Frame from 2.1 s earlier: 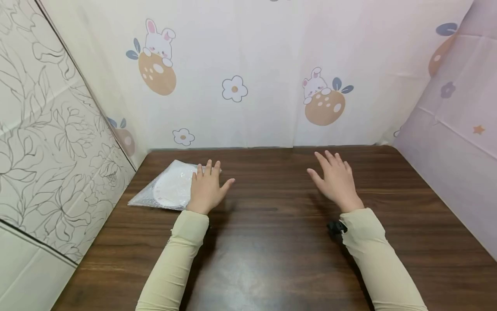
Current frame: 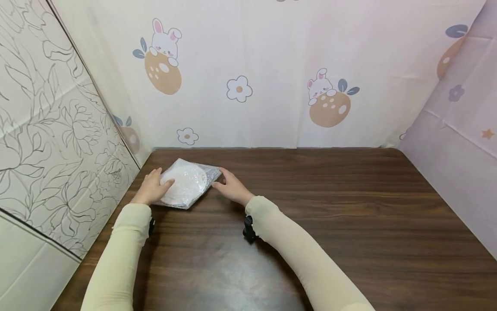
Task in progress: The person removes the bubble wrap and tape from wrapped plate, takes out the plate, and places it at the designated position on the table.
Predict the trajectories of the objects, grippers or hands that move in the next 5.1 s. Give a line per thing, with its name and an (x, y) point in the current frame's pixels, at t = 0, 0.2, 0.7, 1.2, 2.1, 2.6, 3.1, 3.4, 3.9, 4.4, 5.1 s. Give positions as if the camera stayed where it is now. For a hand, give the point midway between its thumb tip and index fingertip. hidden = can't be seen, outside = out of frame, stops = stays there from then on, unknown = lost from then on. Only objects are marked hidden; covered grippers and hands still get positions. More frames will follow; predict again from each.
white patterned plate: (183, 185) (183, 185) (184, 185) (189, 185) (205, 187) (214, 187) (225, 189) (231, 189) (245, 190) (255, 191) (262, 193)
clear bubble wrap sheet: (183, 184) (183, 184) (184, 184) (189, 184) (205, 186) (214, 186) (225, 188) (231, 189) (245, 189) (255, 191) (261, 192)
left hand: (172, 174) (171, 177) (173, 179) (179, 181) (195, 182) (205, 183) (215, 184) (223, 185) (237, 185) (248, 185) (255, 186)
right hand: (223, 175) (221, 178) (217, 181) (221, 182) (237, 185) (247, 187) (258, 190) (265, 192) (280, 194) (291, 196) (300, 196)

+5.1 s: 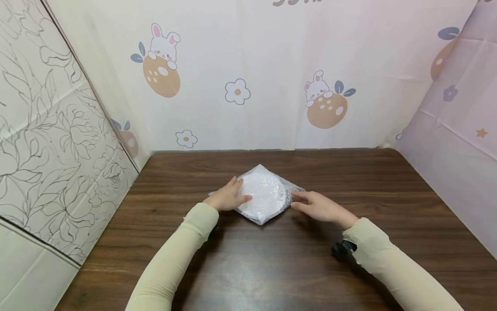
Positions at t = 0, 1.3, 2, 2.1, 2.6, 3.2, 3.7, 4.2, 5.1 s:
left hand: (254, 188) (263, 201) (263, 205) unknown
right hand: (299, 197) (285, 210) (286, 217) (286, 217) (287, 218) (287, 219) (286, 218) (286, 215) (284, 203)

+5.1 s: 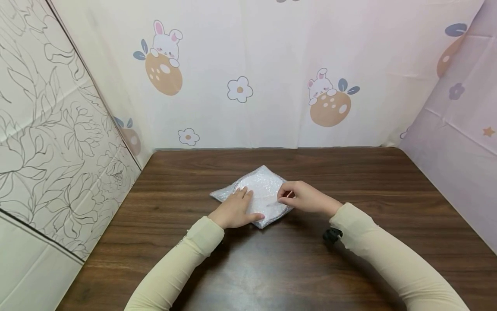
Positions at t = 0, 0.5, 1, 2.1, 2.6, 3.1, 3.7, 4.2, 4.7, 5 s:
clear bubble wrap sheet: (261, 195) (261, 195) (261, 195) (260, 195) (261, 195) (259, 192) (252, 187) (248, 183) stops
right hand: (287, 202) (285, 196) (289, 187) (288, 190) stops

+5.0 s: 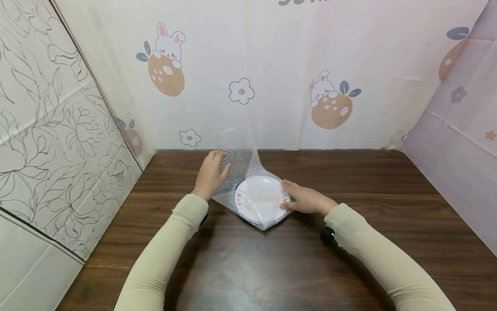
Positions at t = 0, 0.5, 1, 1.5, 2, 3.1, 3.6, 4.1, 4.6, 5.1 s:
left hand: (235, 159) (244, 167) (242, 169) (240, 176) (238, 172) (254, 191) (252, 196) stops

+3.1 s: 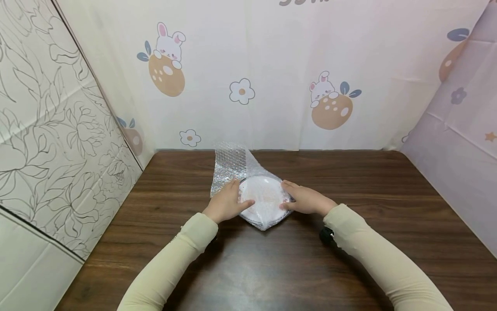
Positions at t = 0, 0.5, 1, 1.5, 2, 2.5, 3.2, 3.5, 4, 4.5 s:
clear bubble wrap sheet: (251, 187) (251, 188) (251, 187) (253, 187) (254, 187) (260, 183) stops

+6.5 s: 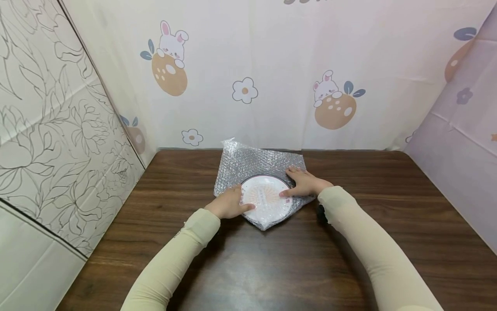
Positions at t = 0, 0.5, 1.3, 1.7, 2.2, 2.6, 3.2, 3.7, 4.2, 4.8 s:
left hand: (255, 198) (255, 193) (246, 192) stops

